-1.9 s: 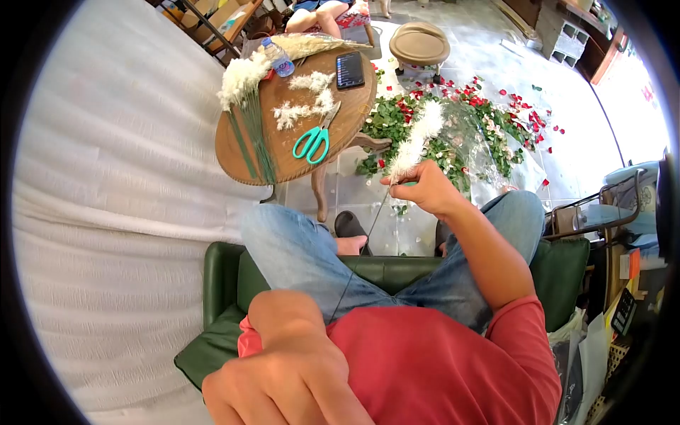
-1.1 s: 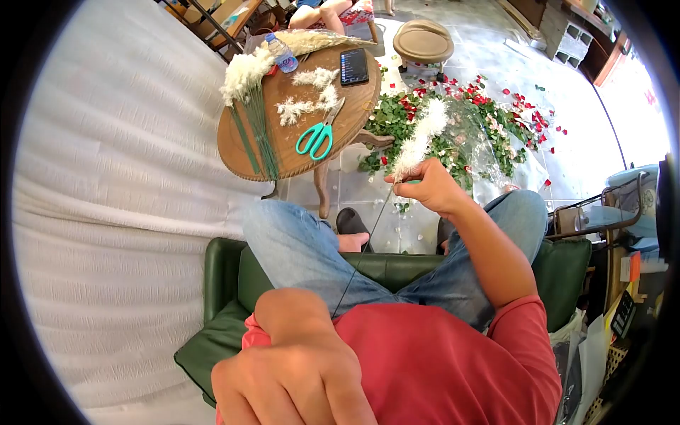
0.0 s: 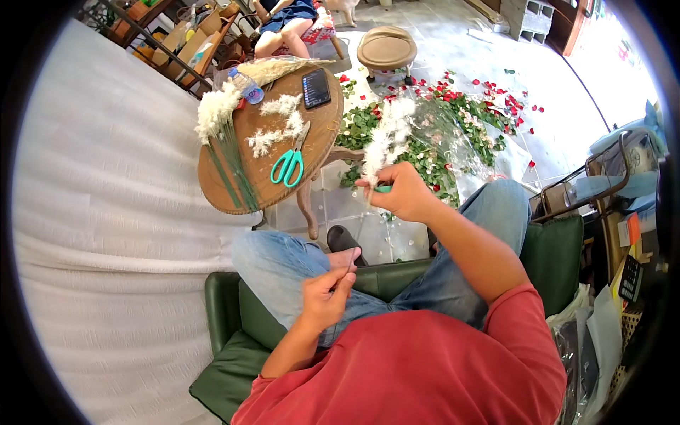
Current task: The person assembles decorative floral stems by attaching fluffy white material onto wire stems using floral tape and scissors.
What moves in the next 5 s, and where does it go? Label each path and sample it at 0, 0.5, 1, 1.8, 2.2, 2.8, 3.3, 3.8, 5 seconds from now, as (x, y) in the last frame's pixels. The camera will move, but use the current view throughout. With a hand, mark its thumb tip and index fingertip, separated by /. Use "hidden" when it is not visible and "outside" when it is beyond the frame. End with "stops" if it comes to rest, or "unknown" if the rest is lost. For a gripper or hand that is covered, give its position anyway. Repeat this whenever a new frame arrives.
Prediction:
wire stem with long white plume: (380, 152) (379, 139) (413, 95) (211, 118) hidden hidden hidden hidden hidden
green floral tape roll: (382, 189) (379, 197) (409, 159) (387, 184) hidden hidden hidden hidden (370, 192)
left hand: (351, 275)/(351, 269) (353, 272)/(353, 264) (349, 295)/(351, 287) (244, 181)/(240, 185) (227, 186)/(221, 191) (217, 195)/(221, 201) (226, 193)/(226, 198) (222, 190)/(218, 200) (355, 189)/(355, 185)
right hand: (371, 200)/(363, 194) (363, 187)/(361, 190) (405, 134)/(397, 140) (381, 170)/(369, 166) (373, 177)/(365, 169) (372, 180)/(365, 171) (372, 182)/(366, 173) (372, 181)/(367, 173) (360, 198)/(356, 174)

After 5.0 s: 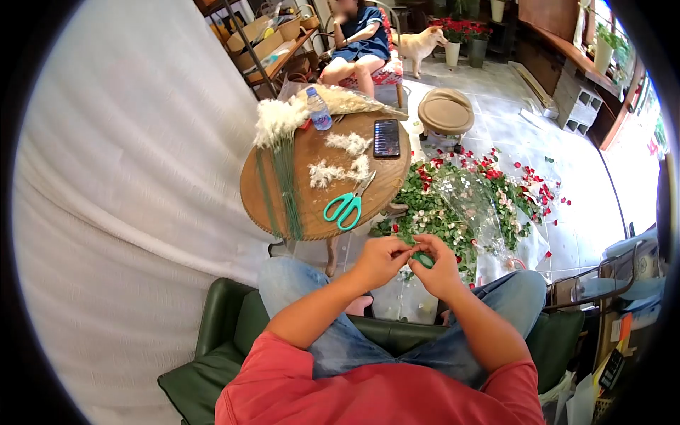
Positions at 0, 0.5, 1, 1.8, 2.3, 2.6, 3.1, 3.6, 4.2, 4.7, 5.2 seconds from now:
green floral tape roll: (423, 259) (419, 252) (415, 255) (438, 255) (432, 256) (432, 252) (445, 242) (438, 247) (438, 248) (440, 243) (445, 234)
fluffy white pampas sprig: (352, 143) (352, 143) (352, 143) (352, 143) (352, 143) (356, 141) (357, 127) (317, 122) (325, 141) (346, 132) (381, 201)
left hand: (410, 253)/(410, 249) (403, 247)/(403, 246) (405, 249)/(403, 249) (337, 205)/(334, 197) (337, 178)/(336, 175) (359, 151)/(349, 154) (354, 134)/(353, 139) (317, 138)/(315, 140) (316, 150)/(311, 151) (351, 138)/(345, 139) (359, 185)/(369, 189)
right hand: (412, 263)/(415, 239) (410, 255)/(415, 233) (404, 257)/(412, 233) (424, 252)/(427, 250) (421, 253)/(423, 252) (420, 250)/(424, 248) (435, 241)/(439, 239) (427, 245)/(431, 244) (429, 245)/(433, 244) (430, 242)/(435, 241) (433, 229)/(438, 227)

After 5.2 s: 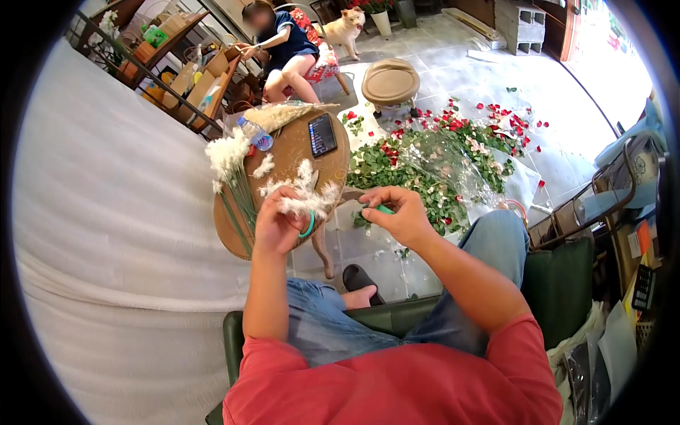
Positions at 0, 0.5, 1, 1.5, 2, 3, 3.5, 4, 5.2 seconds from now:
green floral tape roll: (384, 211) (381, 222) (378, 229) (376, 235) (381, 234) (378, 236) stops
fluffy white pampas sprig: (308, 203) (334, 221) (336, 233) (338, 243) (340, 254) (341, 257) stops
left hand: (281, 197)/(292, 197) (311, 220)/(318, 212) (350, 248)/(348, 241) (353, 245)/(349, 234) (234, 224)/(231, 226) (235, 198)/(237, 209) (236, 199)/(236, 208) (224, 188)/(226, 192) (224, 208)/(221, 210)
right hand: (368, 212)/(374, 207) (363, 225)/(368, 222) (358, 241)/(362, 238) (360, 242)/(365, 239) (364, 239)/(370, 236) (361, 243)/(367, 241) stops

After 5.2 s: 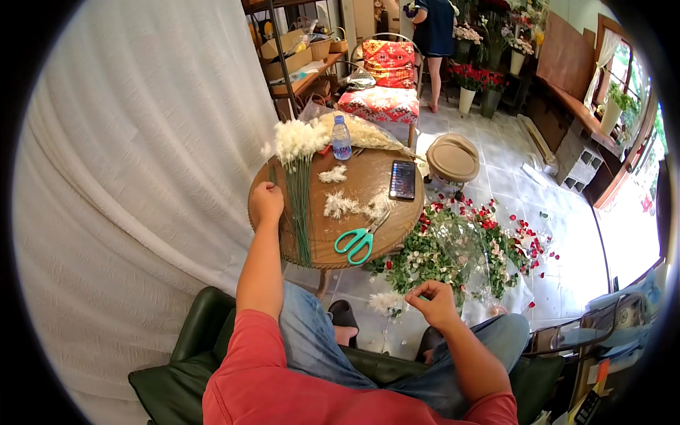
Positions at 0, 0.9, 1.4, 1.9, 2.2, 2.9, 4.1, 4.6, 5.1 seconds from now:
green floral tape roll: (424, 299) (423, 299) (425, 299) (449, 288) (466, 283) (476, 283) (461, 288) stops
fluffy white pampas sprig: (387, 303) (386, 303) (389, 303) (412, 287) (446, 251) (453, 256) (444, 250) (455, 253) (467, 253)
thin green floral wire: hidden hidden (272, 213) (285, 168) (429, 313) (429, 307) (433, 275) (437, 278) (444, 279)
left hand: (278, 189)/(272, 189) (281, 186)/(275, 183) (275, 210)/(265, 211) (298, 207)/(296, 211) (414, 325)/(419, 322) (417, 320)/(423, 314) (441, 272)/(444, 273) (440, 276)/(442, 268) (446, 281)/(446, 274)
right hand: (409, 297)/(413, 296) (408, 297)/(412, 297) (411, 298)/(416, 298) (435, 284)/(438, 285) (471, 266)/(473, 269) (482, 267)/(483, 268) (449, 281)/(454, 280) (449, 279)/(454, 278) (452, 279)/(460, 277)

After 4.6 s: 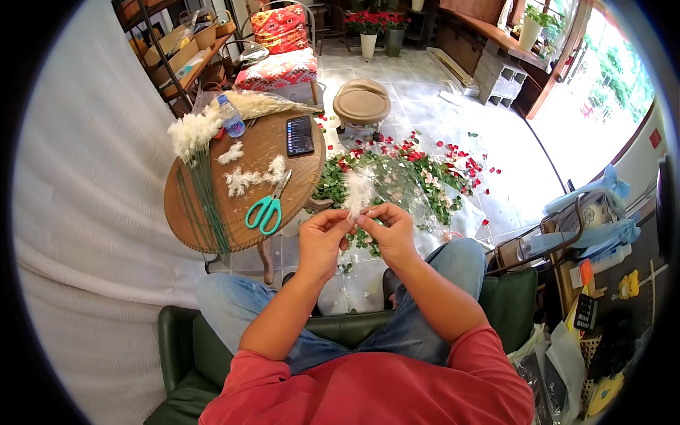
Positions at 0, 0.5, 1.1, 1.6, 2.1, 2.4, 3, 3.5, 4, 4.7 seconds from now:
green floral tape roll: (377, 223) (380, 221) (383, 223) (411, 219) (418, 226) (410, 230) hidden hidden hidden hidden
fluffy white pampas sprig: (358, 191) (370, 187) (388, 183) (424, 182) (426, 184) (420, 191) (402, 193) (399, 191) (400, 190) (387, 190)
thin green floral wire: (347, 223) (353, 222) (365, 221) (387, 216) (396, 222) (391, 226) (375, 229) (377, 228) (377, 228) (368, 237)
left hand: (348, 219)/(349, 211) (356, 223)/(355, 216) (368, 225)/(370, 215) (390, 221)/(398, 207) (391, 228)/(393, 216) (395, 224)/(392, 222) (383, 224)/(375, 226) (379, 229)/(376, 228) (380, 230)/(377, 227) (368, 224)/(366, 222)
right hand: (360, 220)/(366, 217) (363, 219)/(371, 215) (379, 208)/(386, 206) (413, 202)/(419, 199) (416, 208)/(421, 205) (407, 213)/(413, 210) (386, 223)/(389, 221) (388, 218)/(393, 218) (389, 218)/(394, 218) (376, 238)/(375, 238)

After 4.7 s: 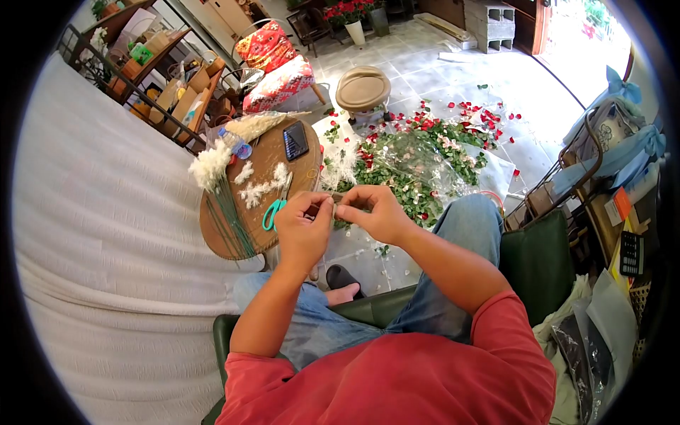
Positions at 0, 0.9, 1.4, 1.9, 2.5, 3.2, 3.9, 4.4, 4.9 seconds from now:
green floral tape roll: hidden hidden hidden (354, 218) (353, 217) (351, 220) (349, 223) (347, 220) (340, 221)
fluffy white pampas sprig: (339, 167) (346, 174) (356, 172) (349, 168) (369, 175) (351, 173) (352, 173) (367, 176) (353, 181)
thin green floral wire: (333, 212) (333, 213) (334, 212) (336, 214) (334, 216) (332, 228) (335, 224) (334, 230) (338, 238)
left hand: (329, 201)/(328, 200) (334, 212)/(334, 208) (335, 211)/(335, 205) (336, 207)/(335, 203) (339, 214)/(336, 205) (340, 219)/(340, 221) (337, 220)/(336, 219) (335, 230)/(331, 225) (339, 238)/(334, 236)

